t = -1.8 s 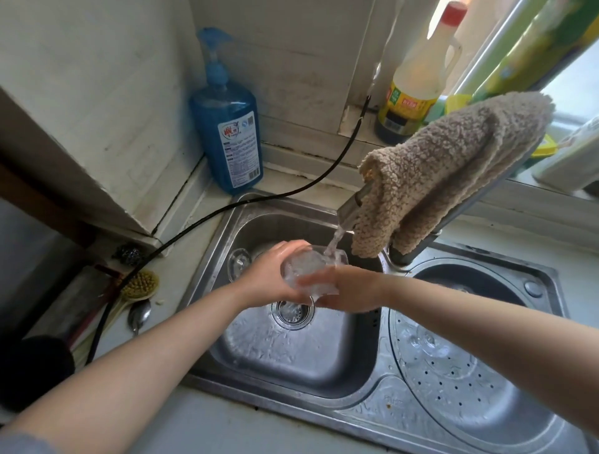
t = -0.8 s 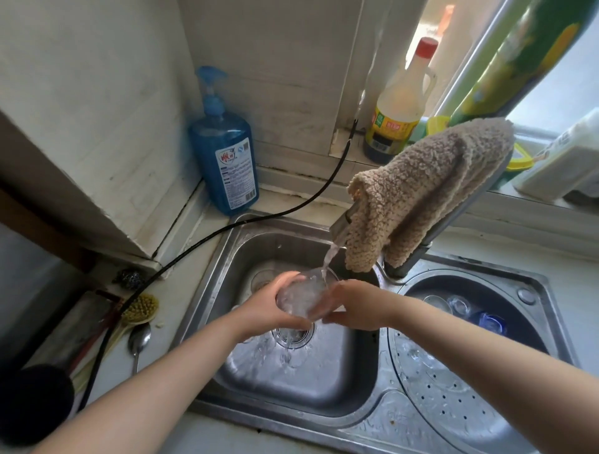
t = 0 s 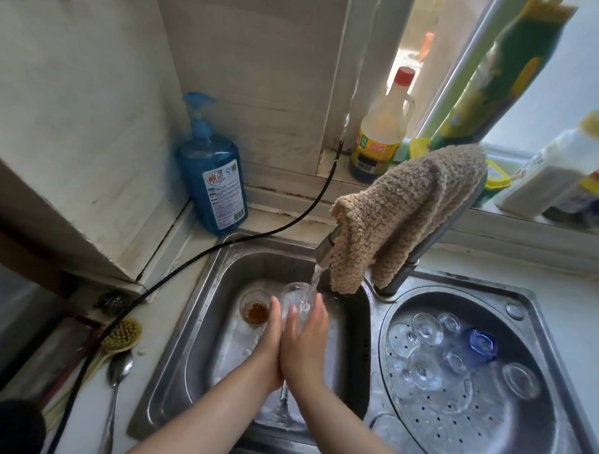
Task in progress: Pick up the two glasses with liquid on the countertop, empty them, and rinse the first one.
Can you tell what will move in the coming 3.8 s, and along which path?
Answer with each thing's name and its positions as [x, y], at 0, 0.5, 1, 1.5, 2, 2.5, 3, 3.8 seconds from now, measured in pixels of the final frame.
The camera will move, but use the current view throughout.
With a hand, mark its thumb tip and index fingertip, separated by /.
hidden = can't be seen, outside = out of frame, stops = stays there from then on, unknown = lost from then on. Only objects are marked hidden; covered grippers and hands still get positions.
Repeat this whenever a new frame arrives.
clear stemmed wine glass: [294, 318] [297, 323] [303, 322] [298, 319] [293, 320] [293, 317] [294, 303] [287, 277]
left hand: [281, 296]/[316, 316] [281, 290]/[317, 322] [291, 286]/[319, 321] [282, 290]/[312, 314] [283, 295]/[315, 312] [292, 282]/[301, 292] [275, 265]/[311, 289] [303, 266]/[309, 283]
right hand: [293, 306]/[314, 292] [307, 283]/[304, 290] unknown

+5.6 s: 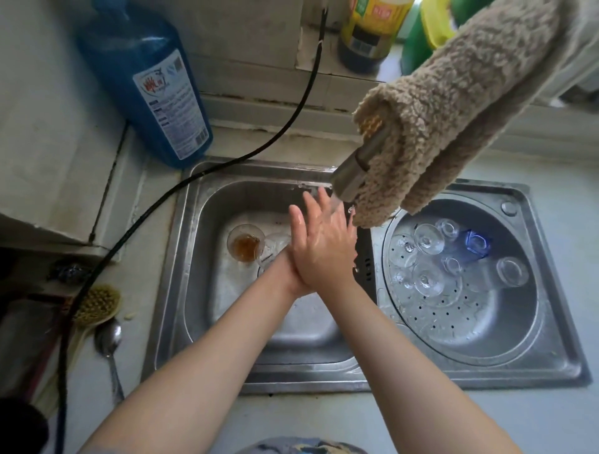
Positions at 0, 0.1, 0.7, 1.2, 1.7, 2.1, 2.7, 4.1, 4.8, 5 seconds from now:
clear stemmed wine glass: [304, 239] [297, 238] [294, 244] [284, 223] [308, 216] [315, 222] [307, 252] [321, 250] [326, 253] [324, 263]
left hand: [324, 230]/[341, 235] [304, 231]/[315, 231] [319, 251]/[343, 252] [301, 248]/[317, 257] [298, 266]/[305, 271] [326, 284]/[331, 294] [338, 272]/[310, 218] [341, 247]/[322, 260] [345, 263]/[332, 274] [308, 285]/[296, 268]
right hand: [293, 208]/[306, 200] [288, 226]/[296, 204] [307, 260]/[305, 251] [308, 230]/[279, 251] [285, 221]/[294, 215] [303, 213]/[298, 218] [287, 291]/[300, 244] [302, 266]/[304, 249] [308, 263]/[308, 254] [308, 292]/[304, 272]

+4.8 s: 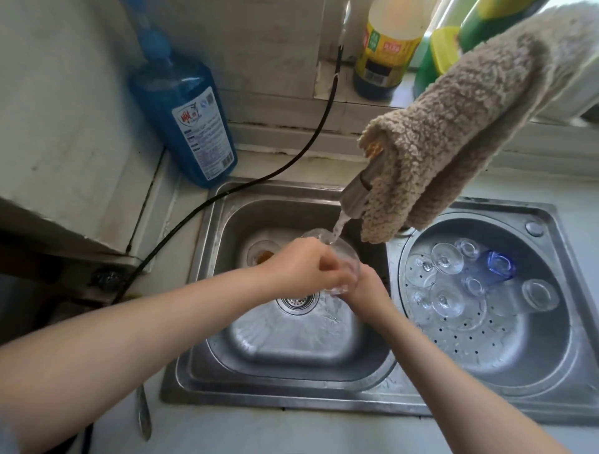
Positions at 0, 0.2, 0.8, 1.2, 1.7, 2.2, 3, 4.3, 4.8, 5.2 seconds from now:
clear stemmed wine glass: [339, 269] [338, 278] [328, 269] [328, 272] [326, 270] [320, 264] [293, 267] [303, 279] [304, 306] [319, 325]
left hand: [357, 279]/[344, 289] [321, 299]/[310, 282] [349, 259]/[311, 217] [339, 255]/[337, 244] [340, 239]/[330, 238] [340, 296]/[319, 250] [294, 290]/[297, 241] [321, 307]/[306, 257] [339, 303]/[319, 308] [361, 309]/[335, 334]
right hand: [323, 278]/[322, 270] [322, 307]/[318, 288] [304, 297]/[314, 295] [305, 306]/[315, 302] [302, 291]/[317, 295] [320, 295]/[321, 267] [326, 299]/[289, 276] [314, 253]/[320, 245] [330, 254]/[322, 274] [339, 273]/[334, 297]

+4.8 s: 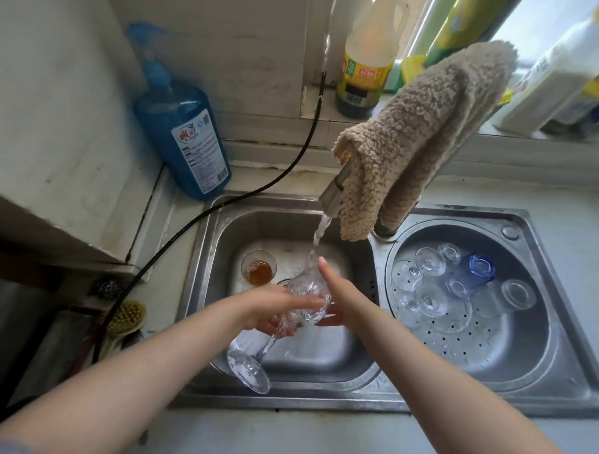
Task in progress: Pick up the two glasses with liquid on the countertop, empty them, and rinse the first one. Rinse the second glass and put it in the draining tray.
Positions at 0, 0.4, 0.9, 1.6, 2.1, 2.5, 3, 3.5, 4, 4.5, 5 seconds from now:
clear stemmed wine glass: [295, 309] [310, 328] [388, 334] [570, 362] [525, 318] [519, 319] stops
short clear glass tumbler: [259, 269] [259, 269] [259, 269] [259, 269] [259, 269] [259, 269] [259, 268] [278, 274] [315, 274] [314, 260] [310, 264]
left hand: [327, 303]/[309, 310] [347, 307]/[325, 333] [413, 312]/[398, 349] [515, 309]/[513, 362] [451, 322]/[444, 329] [428, 322]/[433, 330] [273, 290]/[269, 268] [277, 280]/[281, 278] [298, 290]/[313, 279] [316, 287]/[299, 237] [314, 295]/[300, 242]
right hand: [318, 258]/[312, 279] [327, 274]/[324, 301] [423, 326]/[435, 293] [519, 349]/[531, 323] [497, 315]/[496, 319] [496, 336]/[513, 341] [289, 283]/[285, 279] [295, 294]/[291, 278] [308, 293]/[301, 287] [310, 286]/[290, 275] [306, 315]/[283, 284]

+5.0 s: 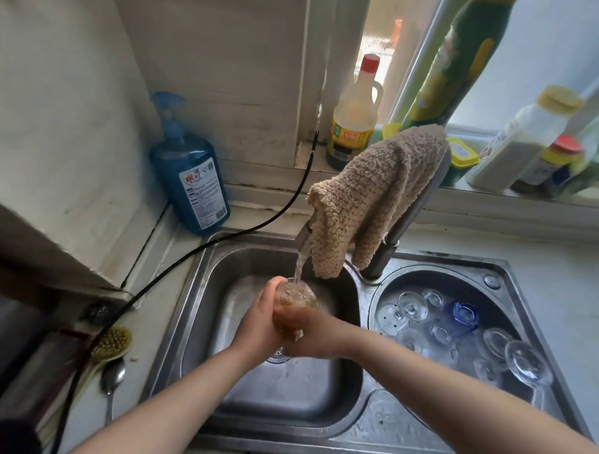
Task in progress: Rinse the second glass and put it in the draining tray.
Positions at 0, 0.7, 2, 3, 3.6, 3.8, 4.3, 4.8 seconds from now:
short clear glass tumbler: [295, 301] [288, 309] [288, 296] [293, 304] [297, 313] [294, 318] [291, 285] [294, 289]
left hand: [295, 332]/[285, 279] [303, 339]/[295, 313] [300, 323]/[288, 268] [308, 333]/[295, 281] [323, 322]/[317, 288] [301, 309]/[315, 301] [310, 313]/[299, 280] [296, 302]/[295, 282]
right hand: [284, 350]/[265, 318] [298, 321]/[292, 315] [319, 320]/[286, 302] [298, 324]/[296, 325] [284, 282]/[306, 314] [278, 284]/[284, 313] [275, 278]/[282, 295] [261, 301]/[265, 308]

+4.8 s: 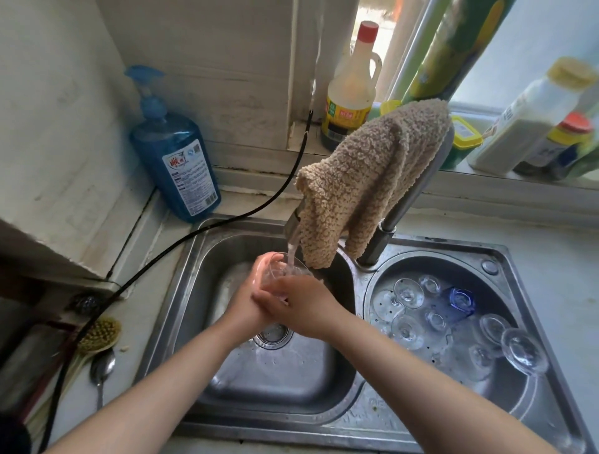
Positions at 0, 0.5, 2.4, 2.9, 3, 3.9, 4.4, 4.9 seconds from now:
short clear glass tumbler: [285, 278] [287, 283] [280, 291] [280, 279] [274, 272] [284, 284] [280, 290] [289, 278]
left hand: [288, 291]/[287, 271] [297, 317]/[288, 260] [267, 271]/[271, 285] [261, 253]/[271, 272] [261, 248]/[272, 266] [267, 249]/[282, 262] [298, 290]/[278, 276] [292, 306]/[282, 263]
right hand: [250, 291]/[255, 298] [291, 324]/[266, 295] unknown

